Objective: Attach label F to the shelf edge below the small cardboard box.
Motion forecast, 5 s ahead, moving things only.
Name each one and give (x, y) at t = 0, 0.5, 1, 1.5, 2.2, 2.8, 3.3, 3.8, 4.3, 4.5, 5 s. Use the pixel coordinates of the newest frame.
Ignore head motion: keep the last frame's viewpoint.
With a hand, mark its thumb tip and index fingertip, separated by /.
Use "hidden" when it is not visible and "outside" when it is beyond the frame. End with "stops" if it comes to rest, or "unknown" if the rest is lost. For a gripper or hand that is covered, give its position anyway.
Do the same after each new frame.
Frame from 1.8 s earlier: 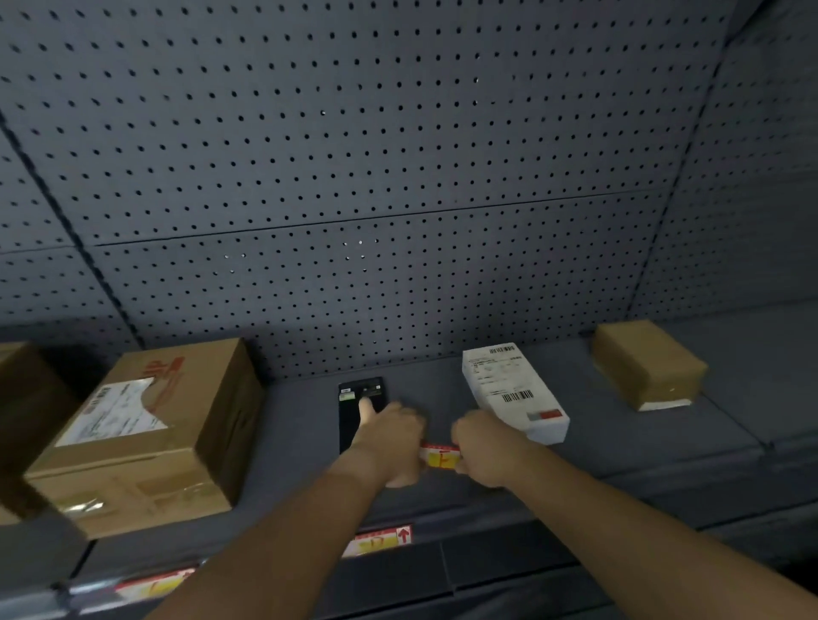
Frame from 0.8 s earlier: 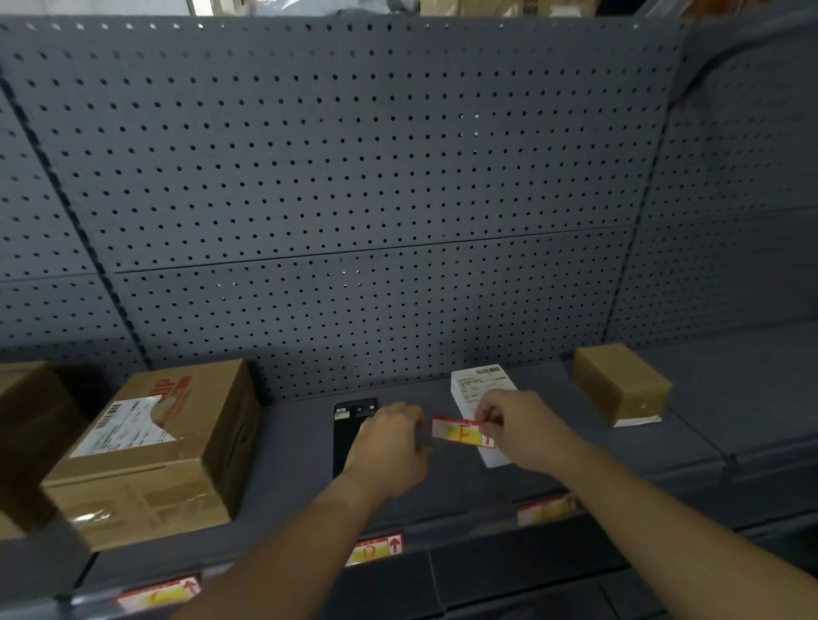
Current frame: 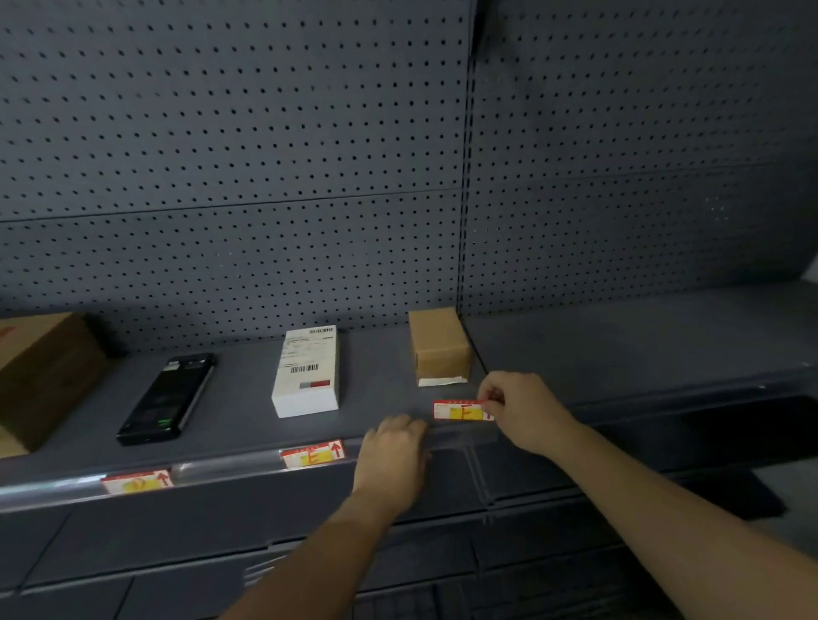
red and yellow label F: (464, 410) (467, 415) (469, 420) (459, 435) stops
left hand: (429, 444)/(429, 426) (422, 461)/(429, 433) (421, 463)/(428, 444) (428, 454)/(431, 442) (435, 433)/(438, 424) (436, 436)/(442, 421) (438, 434)/(444, 422) (293, 448)/(298, 441) (279, 450)/(288, 446) (279, 451)/(289, 450) (273, 453)/(279, 457)
right hand: (484, 403)/(482, 405) (488, 407)/(485, 407) (491, 409)/(487, 410) (482, 419)/(474, 422) (485, 418)/(481, 418) (486, 425)/(478, 421) (487, 426)/(483, 426) (355, 438)/(358, 437) (329, 441)/(330, 437) (331, 441)/(330, 439) (325, 445)/(324, 444)

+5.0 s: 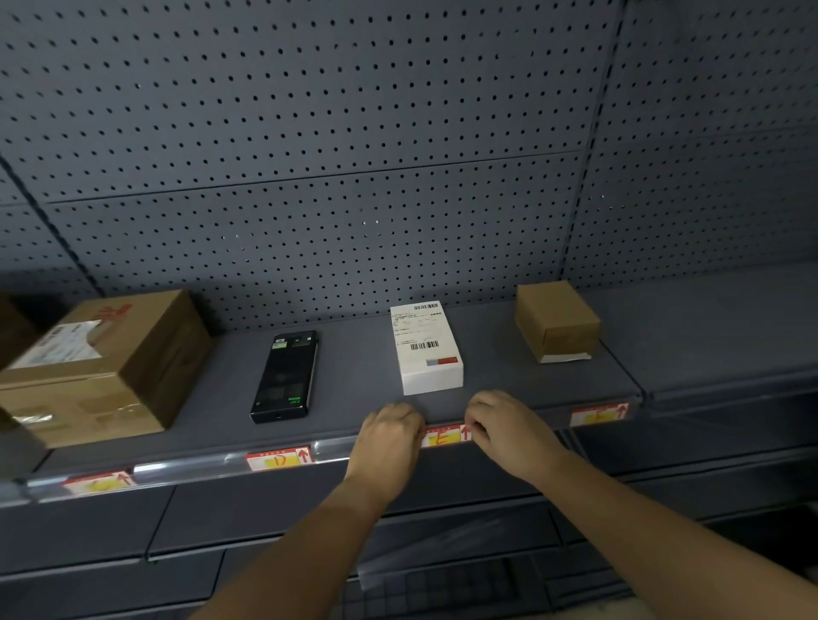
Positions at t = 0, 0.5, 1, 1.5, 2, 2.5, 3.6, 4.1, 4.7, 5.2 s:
left hand: (414, 431)/(420, 434) (419, 428)/(422, 432) (292, 437)/(295, 434) (237, 464)/(240, 459) (239, 457)/(242, 462) (241, 453)/(244, 458) (44, 486)/(49, 488) (45, 483)/(48, 489) (42, 484)/(41, 486) outside
right hand: (468, 422)/(464, 421) (470, 426)/(466, 424) (344, 426)/(345, 428) (290, 450)/(293, 451) (294, 444)/(296, 445) (292, 445)/(293, 442) (98, 474)/(104, 479) (105, 472)/(107, 479) (92, 474)/(97, 474) outside

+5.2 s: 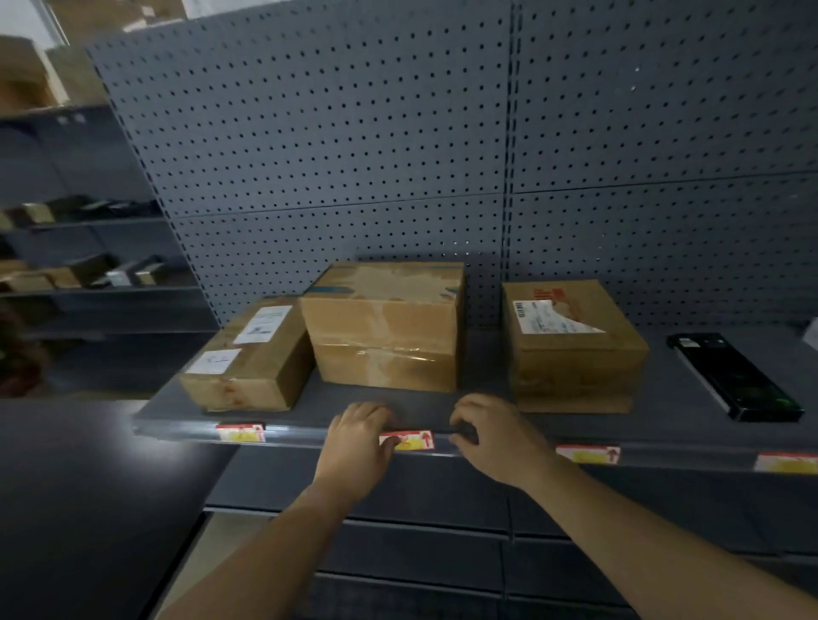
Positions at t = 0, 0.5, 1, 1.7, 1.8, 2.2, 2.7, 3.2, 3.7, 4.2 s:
left hand: (395, 445)/(392, 425) (378, 435)/(377, 435) (369, 425)/(373, 430) (363, 427)/(364, 433) (363, 428)/(363, 436) (356, 431)/(358, 426) (219, 423)/(226, 412) (207, 429)/(213, 428) (213, 425)/(214, 428) (209, 435)/(211, 433)
right hand: (450, 432)/(450, 421) (420, 430)/(420, 436) (415, 433)/(415, 442) (408, 431)/(406, 439) (407, 430)/(405, 440) (394, 426)/(397, 422) (255, 419)/(257, 413) (239, 423)/(243, 424) stops

